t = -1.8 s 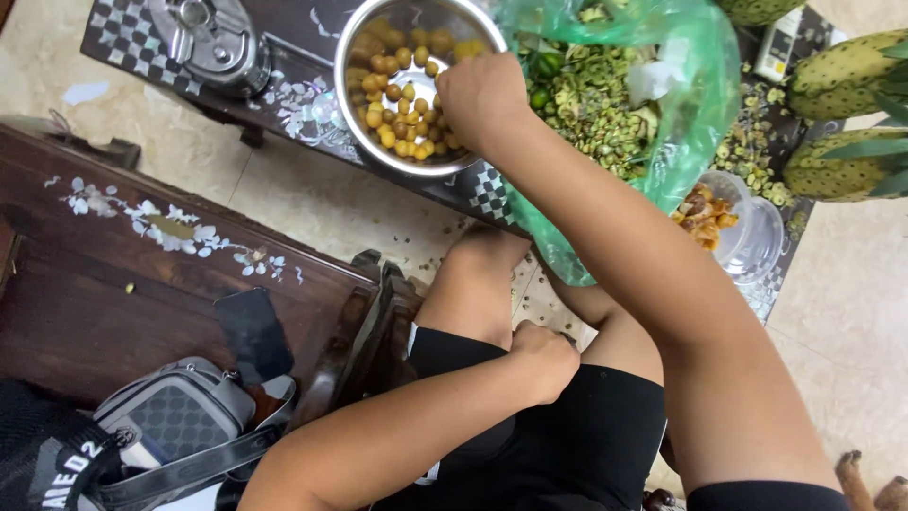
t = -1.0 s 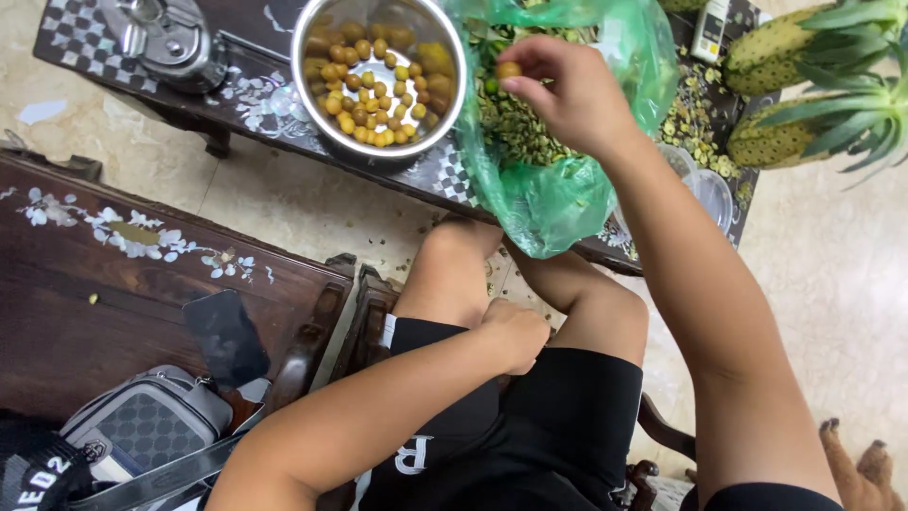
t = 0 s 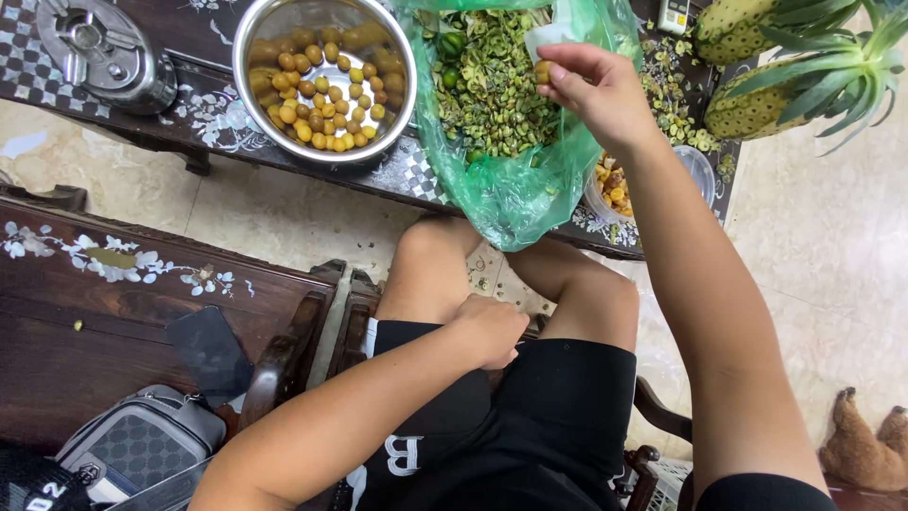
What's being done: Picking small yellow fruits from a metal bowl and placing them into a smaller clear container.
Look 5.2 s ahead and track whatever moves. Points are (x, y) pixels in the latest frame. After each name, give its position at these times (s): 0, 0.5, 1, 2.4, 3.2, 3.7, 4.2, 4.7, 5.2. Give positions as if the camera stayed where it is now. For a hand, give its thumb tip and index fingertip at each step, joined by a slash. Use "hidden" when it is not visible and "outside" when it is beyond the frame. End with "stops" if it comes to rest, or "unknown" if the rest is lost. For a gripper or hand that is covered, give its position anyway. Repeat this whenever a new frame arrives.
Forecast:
small yellow fruit: (543, 72) (542, 85) (549, 81) (553, 72) (582, 123) (583, 123) (628, 182) hidden hidden
left hand: (509, 354)/(508, 333) (511, 354)/(510, 330) (511, 355)/(510, 330) (516, 354)/(515, 330) (572, 128)/(578, 105) (539, 115)/(538, 103) (589, 209)/(596, 172) (551, 334)/(545, 323) (534, 342)/(540, 339)
right hand: (554, 71)/(545, 49) (540, 88)/(543, 80) (552, 78)/(553, 73) (550, 84)/(551, 69) (568, 137)/(566, 127) (575, 134)/(583, 113) (624, 190)/(629, 182) (634, 225)/(643, 202) (369, 87)/(361, 66)

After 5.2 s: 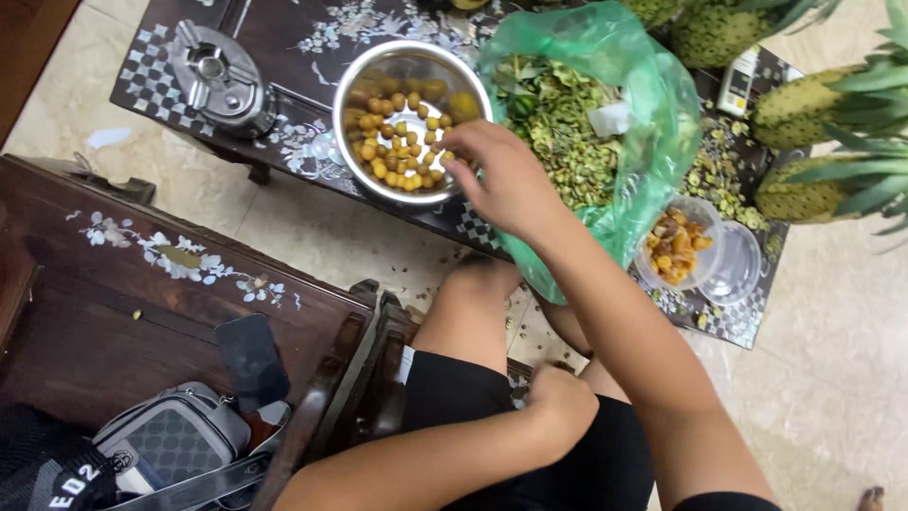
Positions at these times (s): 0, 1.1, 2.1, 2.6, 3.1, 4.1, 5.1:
small yellow fruit: hidden (491, 114) (604, 148) (591, 173) (590, 167) hidden hidden
left hand: (559, 411)/(564, 409) (566, 400)/(565, 396) (561, 391)/(562, 384) (561, 390)/(564, 380) (559, 391)/(564, 378) (556, 399)/(560, 389) (578, 407)/(575, 400)
right hand: (447, 167)/(443, 148) (485, 128)/(483, 107) (601, 155)/(600, 135) (589, 173)/(592, 166) (598, 166)/(589, 162) (714, 281)/(730, 251) (404, 173)/(395, 146)

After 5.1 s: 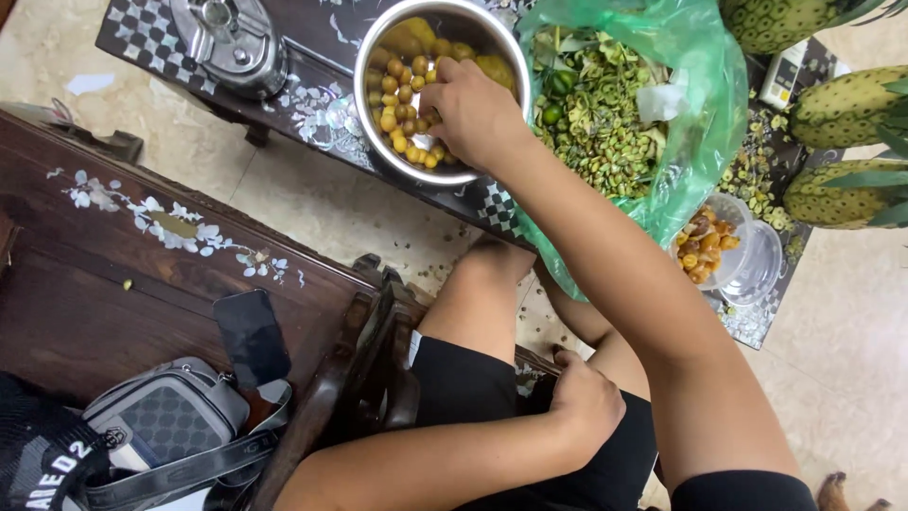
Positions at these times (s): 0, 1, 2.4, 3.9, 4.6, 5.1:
small yellow fruit: hidden hidden (646, 139) (648, 171) (743, 257) hidden
left hand: (593, 405)/(588, 396) (586, 399)/(583, 387) (575, 398)/(581, 383) (571, 391)/(575, 383) stops
right hand: (432, 142)/(425, 110) (420, 123)/(421, 100) (647, 145)/(647, 130) (655, 152)/(648, 176) (746, 258)/(750, 252) (595, 165)/(596, 142)

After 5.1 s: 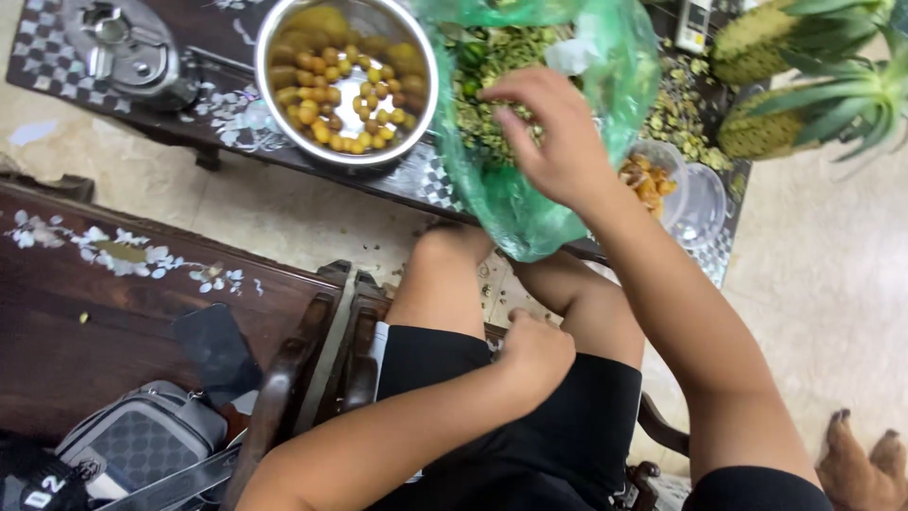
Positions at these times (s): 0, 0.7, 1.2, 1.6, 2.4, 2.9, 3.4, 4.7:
round metal bowl: (346, 77) (346, 77) (346, 77) (346, 77) (346, 77) (346, 77) (346, 77) (563, 297)
small yellow fruit: hidden hidden (465, 46) (567, 101) (556, 101) (574, 99) (686, 195) hidden
left hand: (547, 350)/(547, 343) (549, 352)/(551, 332) (551, 343)/(551, 327) (545, 347)/(548, 330) (538, 352)/(547, 329) (541, 343)/(546, 329) (579, 264)/(575, 237) (517, 341)/(510, 271)
right hand: (500, 117)/(494, 94) (327, 54)/(315, 34) (463, 60)/(454, 35) (561, 109)/(558, 87) (553, 106)/(555, 100) (576, 109)/(575, 97) (676, 204)/(692, 188) (655, 398)/(671, 349)

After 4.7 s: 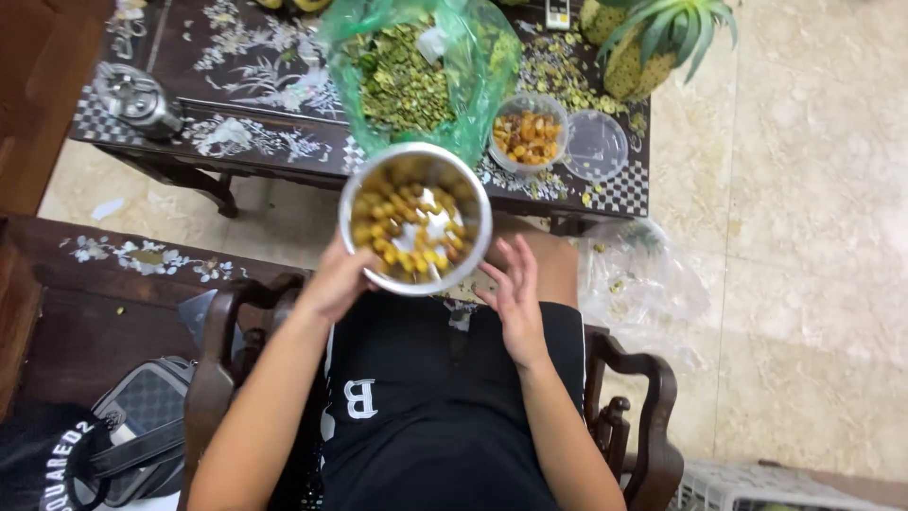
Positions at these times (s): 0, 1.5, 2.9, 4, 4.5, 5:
round metal bowl: (416, 219) (438, 246) (423, 239) stops
small yellow fruit: hidden (435, 197) (392, 95) (403, 95) (394, 97) (468, 105)
left hand: (374, 257)/(365, 205) (401, 242)/(402, 222) (380, 238)/(396, 225) (383, 238)/(404, 230) (384, 238)/(404, 228) (382, 237)/(399, 224)
right hand: (499, 281)/(515, 240) (431, 208)/(434, 194) (391, 95)/(393, 88) (399, 94)/(405, 93) (394, 100)/(402, 96) (469, 106)/(472, 102)

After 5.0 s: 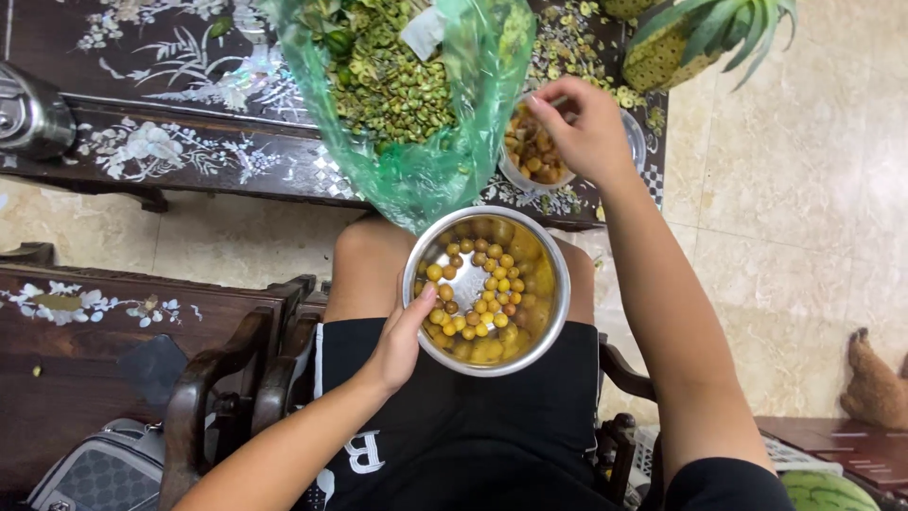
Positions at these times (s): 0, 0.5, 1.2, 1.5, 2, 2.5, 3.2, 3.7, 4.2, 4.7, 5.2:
small yellow fruit: hidden hidden hidden (484, 228) (440, 102) (420, 65) (441, 82) (427, 74) (426, 77) (437, 76) hidden
left hand: (429, 287)/(438, 258) (425, 281)/(447, 261) (428, 289)/(431, 252) stops
right hand: (529, 107)/(531, 100) (470, 324)/(456, 290) (461, 310)/(450, 281) (481, 240)/(482, 216) (442, 95)/(429, 78) (421, 71)/(422, 59) (439, 82)/(439, 80) (429, 79)/(422, 60) (427, 74)/(425, 76) (438, 77)/(439, 83) (563, 148)/(560, 126)

